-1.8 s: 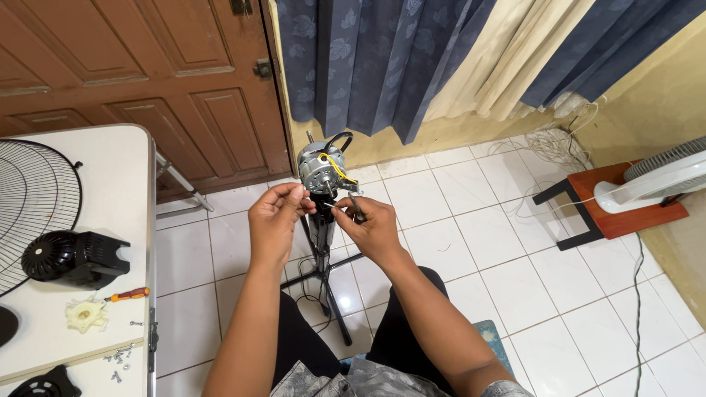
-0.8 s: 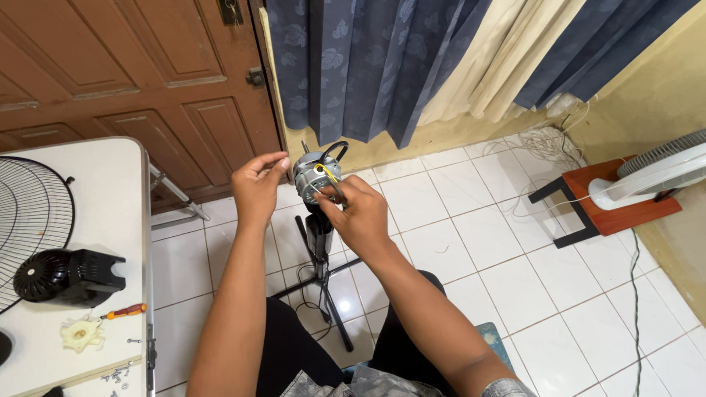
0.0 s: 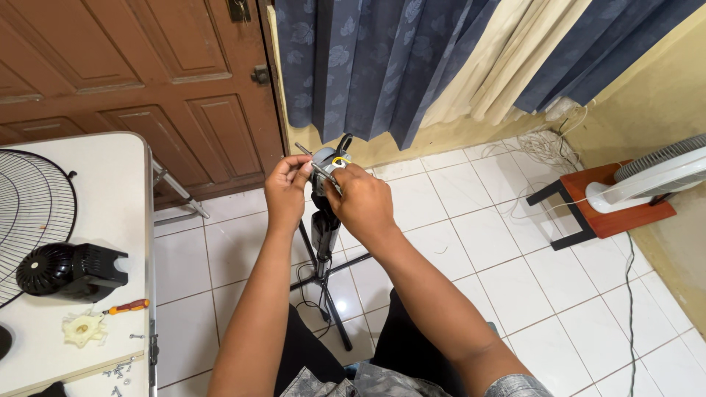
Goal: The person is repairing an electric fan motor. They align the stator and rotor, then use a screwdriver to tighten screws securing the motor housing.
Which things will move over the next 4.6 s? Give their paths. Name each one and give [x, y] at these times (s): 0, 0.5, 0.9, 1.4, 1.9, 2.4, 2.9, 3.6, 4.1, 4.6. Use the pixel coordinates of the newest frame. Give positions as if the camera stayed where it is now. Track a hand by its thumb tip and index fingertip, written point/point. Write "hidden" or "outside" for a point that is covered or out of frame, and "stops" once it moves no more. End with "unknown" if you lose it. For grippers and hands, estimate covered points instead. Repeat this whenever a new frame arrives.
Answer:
screwdriver with stars-and-stripes handle: [330, 180] [337, 178] [346, 184] [365, 174] [357, 185] [363, 189] [353, 190] stops
left hand: [309, 164]/[310, 159] [314, 168]/[314, 164] [319, 171]/[318, 167] [319, 172]/[317, 168] [321, 175]/[320, 172] [317, 174]/[316, 171] [312, 171]/[312, 168] [315, 180]/[316, 173] [312, 168]/[312, 172] [314, 177]/[317, 168]
right hand: [324, 183]/[336, 183] [334, 180]/[340, 178] [339, 181]/[342, 176] [343, 176]/[347, 171] [339, 185]/[341, 173] [340, 189]/[341, 174] [333, 192]/[333, 174] stops

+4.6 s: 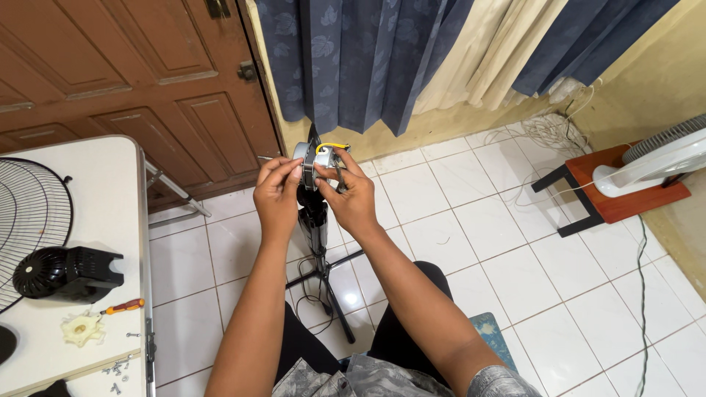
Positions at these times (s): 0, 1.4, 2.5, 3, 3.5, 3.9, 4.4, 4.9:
silver fan motor with wires: [312, 162] [312, 161] [310, 164] [308, 164] [305, 166] [304, 170] [312, 178] [311, 178]
screwdriver with stars-and-stripes handle: [339, 180] [342, 181] [339, 181] [338, 182] [343, 181] [364, 193] [366, 185] [380, 195]
left hand: [299, 170]/[301, 161] [307, 179]/[302, 158] [303, 182]/[295, 167] [301, 182]/[300, 164] [319, 186]/[281, 150] [317, 180]/[291, 151] [315, 197]/[302, 158] [322, 194]/[299, 157]
right hand: [317, 182]/[317, 166] [320, 184]/[321, 168] [316, 184]/[316, 167] [315, 187]/[316, 169] [318, 183]/[329, 174] [342, 177]/[349, 174] [332, 167]/[327, 161] [365, 172]/[363, 164]

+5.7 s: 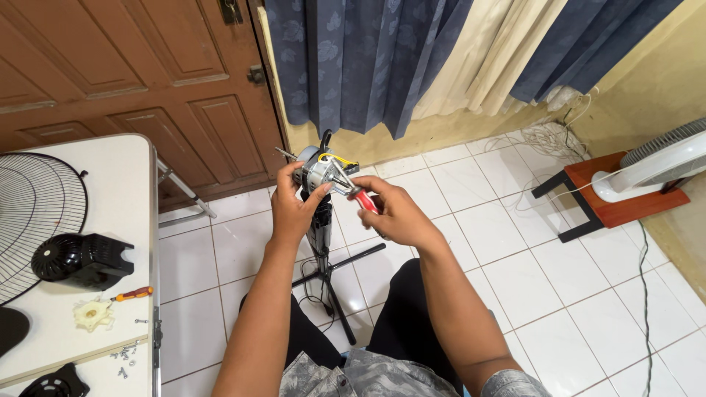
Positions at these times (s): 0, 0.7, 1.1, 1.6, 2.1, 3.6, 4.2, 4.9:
right hand: [359, 213]/[351, 184] [354, 214]/[354, 193] [355, 214]/[354, 194] [359, 214]/[355, 193] [358, 209]/[368, 197] [377, 195]/[385, 183] [367, 212]/[385, 187] [367, 212]/[387, 196]

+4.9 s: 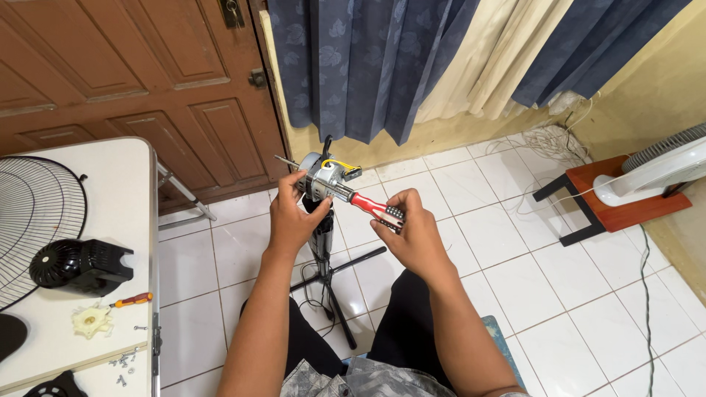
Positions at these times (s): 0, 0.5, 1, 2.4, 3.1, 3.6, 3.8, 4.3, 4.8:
screwdriver with stars-and-stripes handle: [366, 205] [363, 207] [363, 204] [353, 206] [389, 189] [363, 176] [358, 169] [365, 177] [372, 182]
left hand: [330, 199]/[304, 172] [328, 199]/[304, 171] [327, 199]/[302, 172] [325, 200]/[303, 171] [311, 206]/[303, 159] [307, 210]/[304, 162] [314, 209]/[306, 161] [310, 200]/[292, 158] [307, 194]/[289, 162]
right hand: [371, 220]/[392, 204] [361, 228]/[385, 210] [375, 220]/[383, 199] [350, 216]/[355, 204] [373, 195]/[387, 199] [342, 183]/[341, 166] [335, 174]/[333, 166] [341, 176]/[338, 168] [354, 182]/[353, 173]

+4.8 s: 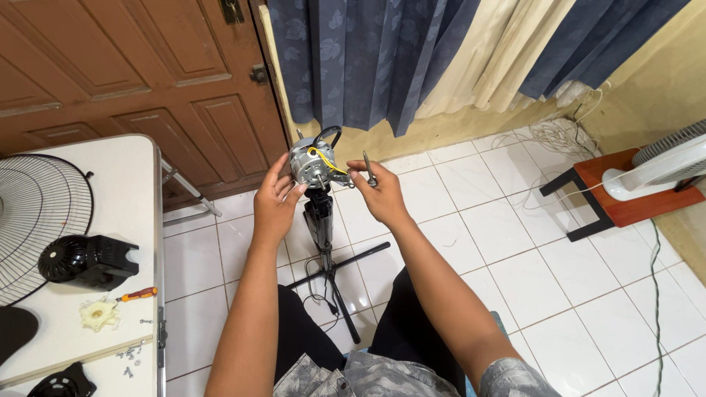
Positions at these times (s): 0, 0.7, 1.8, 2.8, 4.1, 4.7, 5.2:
screwdriver with stars-and-stripes handle: [371, 175] [366, 194] [285, 246] [161, 316] [145, 310] [250, 252] [337, 232]
thin silver screw: hidden hidden hidden [104, 380] [114, 334] [225, 261] [311, 234]
left hand: [305, 187]/[286, 155] [302, 185]/[281, 154] [235, 269]/[227, 255] [116, 393]/[108, 385] [111, 351]/[106, 339] [215, 267]/[218, 257] [305, 240]/[308, 228]
right hand: [352, 175]/[351, 166] [343, 196]/[347, 180] [279, 259]/[272, 245] [158, 331]/[160, 325] [128, 329]/[132, 325] [226, 265]/[227, 257] [316, 237]/[316, 238]

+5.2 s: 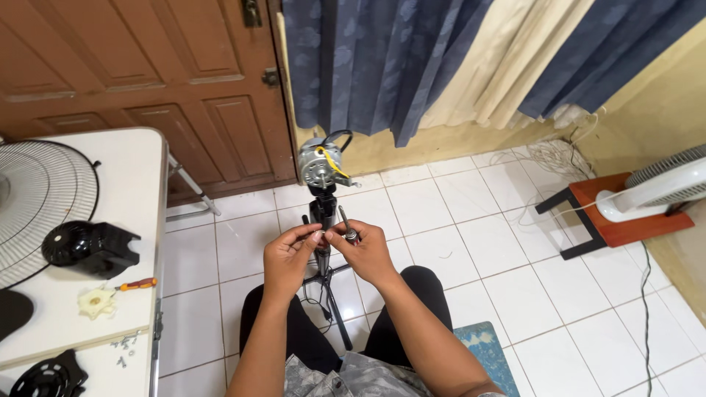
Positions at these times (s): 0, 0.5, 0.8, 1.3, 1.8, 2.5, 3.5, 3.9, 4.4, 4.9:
screwdriver with stars-and-stripes handle: [349, 230] [382, 230] [400, 221] [408, 214] [395, 221] [383, 229] [378, 226] [376, 224] [388, 214] [388, 182]
thin silver screw: [323, 232] [355, 235] [375, 218] [381, 213] [367, 221] [357, 227] [351, 221] [347, 221] [358, 207] [356, 175]
left hand: [317, 237]/[320, 226] [350, 230]/[351, 230] [369, 218]/[369, 207] [375, 216]/[377, 210] [364, 222]/[368, 211] [352, 229]/[354, 217] [344, 223]/[348, 215] [335, 215]/[338, 214] [307, 209]/[310, 209] [296, 185]/[297, 184]
right hand: [328, 234]/[328, 235] [361, 234]/[362, 234] [379, 224]/[379, 225] [387, 216]/[387, 219] [373, 220]/[372, 224] [362, 226]/[360, 232] [356, 223]/[356, 225] [354, 223]/[355, 224] [364, 211]/[366, 212] [360, 180]/[363, 180]

